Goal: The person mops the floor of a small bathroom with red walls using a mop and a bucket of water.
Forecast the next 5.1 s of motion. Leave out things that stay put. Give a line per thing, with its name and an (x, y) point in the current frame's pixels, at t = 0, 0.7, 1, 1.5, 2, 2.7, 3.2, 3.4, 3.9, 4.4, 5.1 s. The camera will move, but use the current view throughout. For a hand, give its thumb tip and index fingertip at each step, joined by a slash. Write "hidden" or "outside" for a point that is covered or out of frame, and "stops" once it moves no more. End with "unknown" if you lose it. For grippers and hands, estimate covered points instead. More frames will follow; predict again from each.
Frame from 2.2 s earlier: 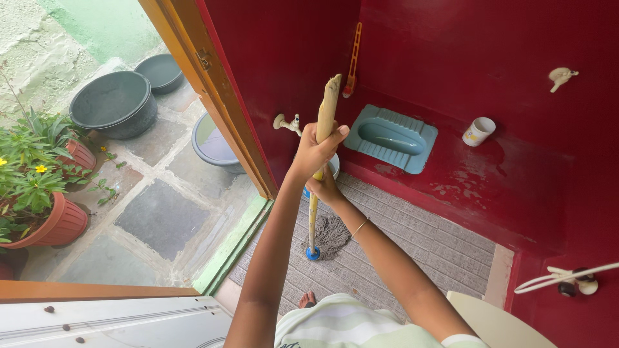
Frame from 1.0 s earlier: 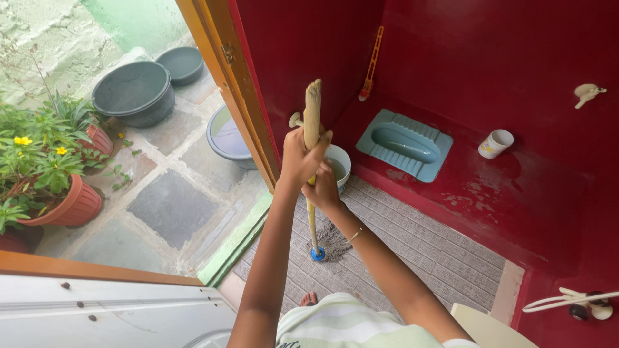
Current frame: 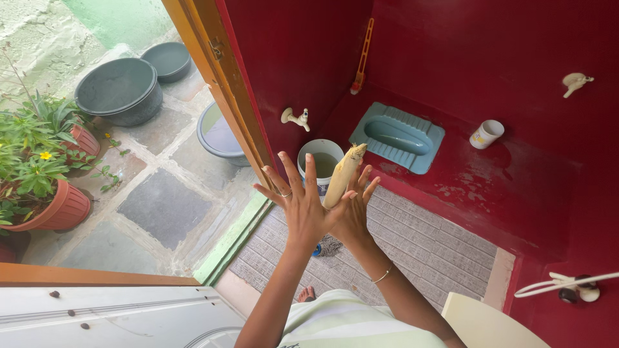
string mop with wooden handle and blue collar: (329, 208) (346, 205) (348, 204) (347, 207) (342, 209) (331, 211) (329, 212) (328, 213) (326, 219) stops
left hand: (355, 196)/(307, 154) (361, 205)/(306, 150) (363, 208)/(304, 152) (363, 209)/(306, 152) (367, 213)/(316, 152) (366, 213)/(326, 154) (355, 198)/(342, 175) (356, 198)/(343, 169) (354, 206)/(360, 195) (347, 185)/(350, 165) (361, 214)/(351, 174)
right hand: (309, 203)/(346, 165) (337, 187)/(374, 156) (343, 188)/(375, 159) (340, 189)/(373, 159) (328, 193)/(363, 162) (311, 204)/(338, 169) (307, 206)/(326, 176) (307, 205)/(326, 176) (314, 208)/(316, 199) (310, 212)/(326, 172) (309, 211)/(312, 206)

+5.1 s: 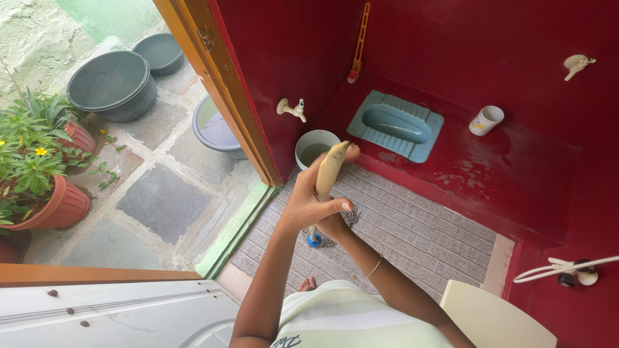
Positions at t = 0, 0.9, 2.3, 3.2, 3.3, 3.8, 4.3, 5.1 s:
string mop with wooden handle and blue collar: (317, 208) (304, 215) (371, 232) (295, 245) (291, 232) (352, 225) (325, 239) (314, 240)
left hand: (354, 205)/(344, 165) (325, 183)/(317, 194) (354, 222)/(339, 235) (329, 227)/(319, 233) (316, 210)/(302, 227) (314, 183)/(302, 198) (340, 222)/(322, 239) (373, 251)/(347, 257)
right hand: (305, 203)/(307, 197) (290, 217)/(289, 203) (343, 225)/(349, 232) (271, 248)/(277, 246) (275, 236)/(281, 236) (323, 212)/(330, 217) (306, 232)/(307, 237) (300, 251)/(307, 243)

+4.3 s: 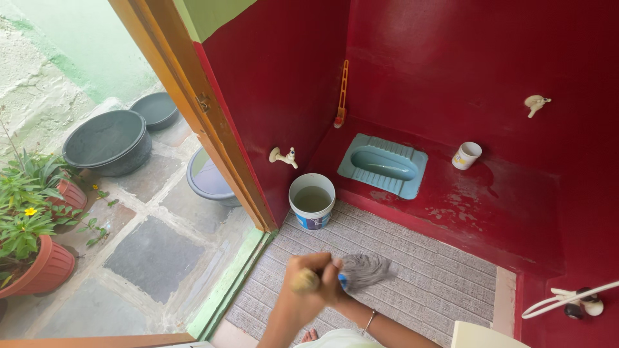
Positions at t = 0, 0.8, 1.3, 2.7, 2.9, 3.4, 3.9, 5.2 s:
string mop with wooden handle and blue collar: (327, 280) (315, 283) (373, 263) (304, 280) (314, 269) (314, 269) (310, 289) (325, 296)
left hand: (340, 263)/(324, 281) (374, 290)/(349, 299) (393, 287)/(367, 288) (358, 285)/(337, 292) (358, 293)/(338, 299) (364, 288)/(339, 297) (320, 247)/(297, 264) (342, 241)/(318, 257)
right hand: (306, 274)/(309, 279) (302, 295)/(308, 286) (354, 262)/(367, 260) (285, 288)/(287, 280) (297, 272)/(300, 263) (302, 278)/(304, 264) (296, 298)/(300, 290) (307, 301)/(312, 298)

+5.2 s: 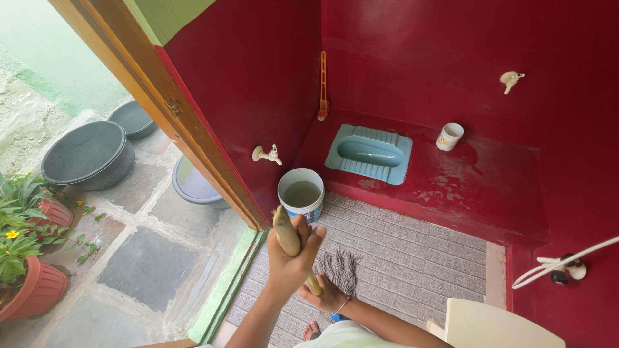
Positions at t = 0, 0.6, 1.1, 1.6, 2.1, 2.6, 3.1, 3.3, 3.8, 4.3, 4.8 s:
string mop with wooden handle and blue collar: (314, 287) (350, 260) (341, 247) (400, 236) (383, 214) (348, 201) (393, 219) (394, 230) (354, 202) (377, 202) (418, 237)
left hand: (322, 231)/(299, 249) (378, 297)/(359, 303) (331, 254)/(319, 267) (383, 226)/(366, 225) (394, 198)/(377, 201) (396, 195)/(372, 196) (385, 208)/(370, 204) (389, 204)/(370, 204) (411, 212)/(390, 208) (411, 196)/(390, 198) (423, 217)/(404, 222)
right hand: (300, 293)/(305, 291) (337, 261)/(342, 261) (333, 254)/(337, 251) (383, 241)/(386, 242) (361, 219)/(371, 227) (328, 226)/(337, 231) (382, 226)/(389, 230) (383, 233)/(389, 239) (344, 212)/(347, 214) (381, 204)/(365, 208) (399, 242)/(408, 246)

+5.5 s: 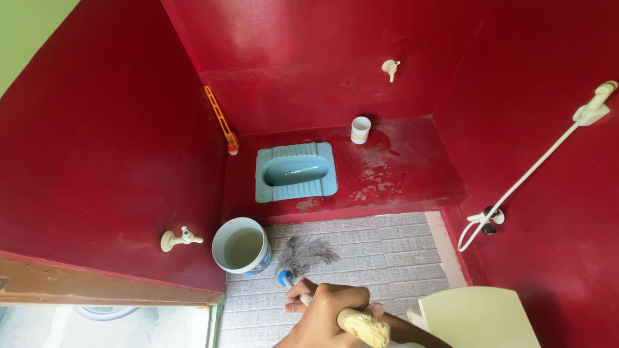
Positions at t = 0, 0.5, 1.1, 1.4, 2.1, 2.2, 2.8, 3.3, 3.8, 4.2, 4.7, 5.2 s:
string mop with wooden handle and blue collar: (307, 299) (339, 274) (349, 268) (317, 266) (313, 267) (322, 262) (346, 275) (309, 299) (324, 282) (367, 261) (327, 267) (291, 284)
left hand: (376, 313)/(358, 321) (368, 282)/(348, 294) (338, 273)/(328, 283) (345, 283)/(332, 286) (329, 280)/(312, 293) (328, 271)/(312, 286) (324, 266)/(317, 285) (382, 321)/(357, 322) (346, 295)/(320, 309) (362, 256)/(341, 269) (333, 278)/(321, 290) (348, 291)/(326, 299)
right hand: (302, 327)/(314, 314) (325, 285)/(332, 278) (337, 273)/(346, 271) (305, 276)/(314, 274) (306, 276)/(311, 272) (315, 265)/(323, 264) (335, 276)/(343, 277) (296, 319)/(307, 312) (313, 296)/(316, 288) (355, 263)/(355, 261) (312, 269)/(316, 266) (288, 302)/(290, 300)

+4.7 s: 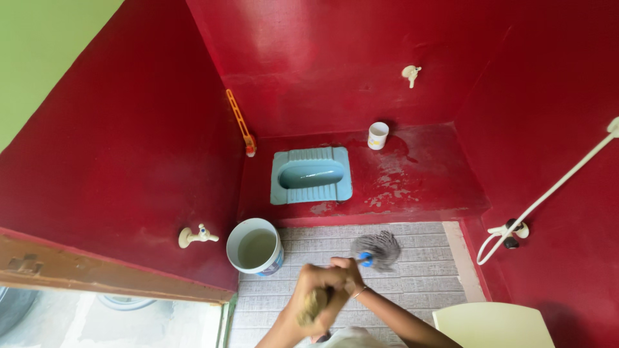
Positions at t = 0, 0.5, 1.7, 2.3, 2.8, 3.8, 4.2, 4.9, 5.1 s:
string mop with wooden handle and blue collar: (342, 273) (307, 287) (356, 275) (318, 304) (354, 260) (313, 307) (317, 285) (376, 267) (361, 265)
left hand: (352, 284)/(339, 296) (367, 299)/(344, 306) (367, 326)/(346, 324) (368, 335)/(352, 326) (341, 257)/(327, 264) (387, 329)/(396, 317) (352, 298)/(343, 301) (355, 247)/(342, 258) (357, 263)/(339, 274)
right hand: (326, 273)/(330, 270) (301, 304)/(303, 303) (339, 275)/(353, 277) (305, 320)/(308, 312) (344, 264)/(347, 264) (303, 317)/(304, 311) (304, 295)/(308, 291) (364, 261)/(370, 267) (345, 263)/(351, 265)

